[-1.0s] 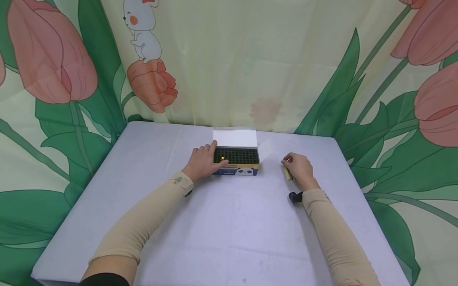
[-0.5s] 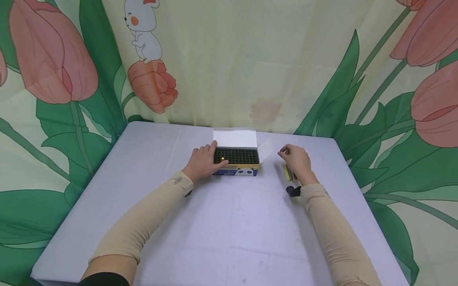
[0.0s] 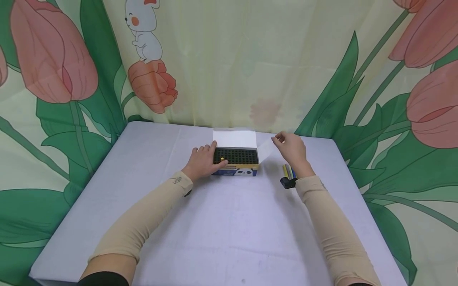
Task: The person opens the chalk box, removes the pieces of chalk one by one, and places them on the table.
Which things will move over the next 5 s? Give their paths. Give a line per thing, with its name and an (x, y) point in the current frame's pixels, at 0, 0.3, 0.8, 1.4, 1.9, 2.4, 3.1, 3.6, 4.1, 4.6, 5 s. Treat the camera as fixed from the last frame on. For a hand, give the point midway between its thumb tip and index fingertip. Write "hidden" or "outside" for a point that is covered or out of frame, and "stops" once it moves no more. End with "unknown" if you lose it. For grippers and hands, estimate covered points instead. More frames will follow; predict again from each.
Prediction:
yellow chalk stick: (223, 159) (223, 159) (223, 159) (223, 159) (223, 159) (222, 159) (222, 158) (222, 155) (223, 147) (238, 142) (252, 143)
right hand: (277, 139) (269, 135) (251, 138) (231, 150) (225, 159) (225, 160) (224, 156) (225, 152) (226, 141) (239, 133) (253, 132)

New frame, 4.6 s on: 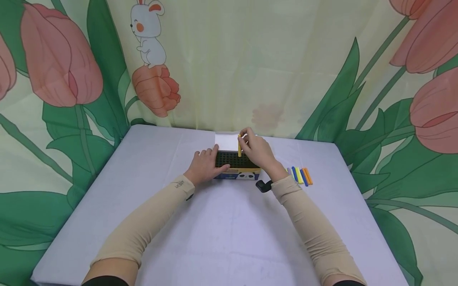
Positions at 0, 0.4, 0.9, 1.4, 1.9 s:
yellow chalk stick: (240, 146) (255, 147) (274, 151) (291, 156) (305, 173)
right hand: (241, 137) (255, 137) (275, 139) (293, 147) (307, 164)

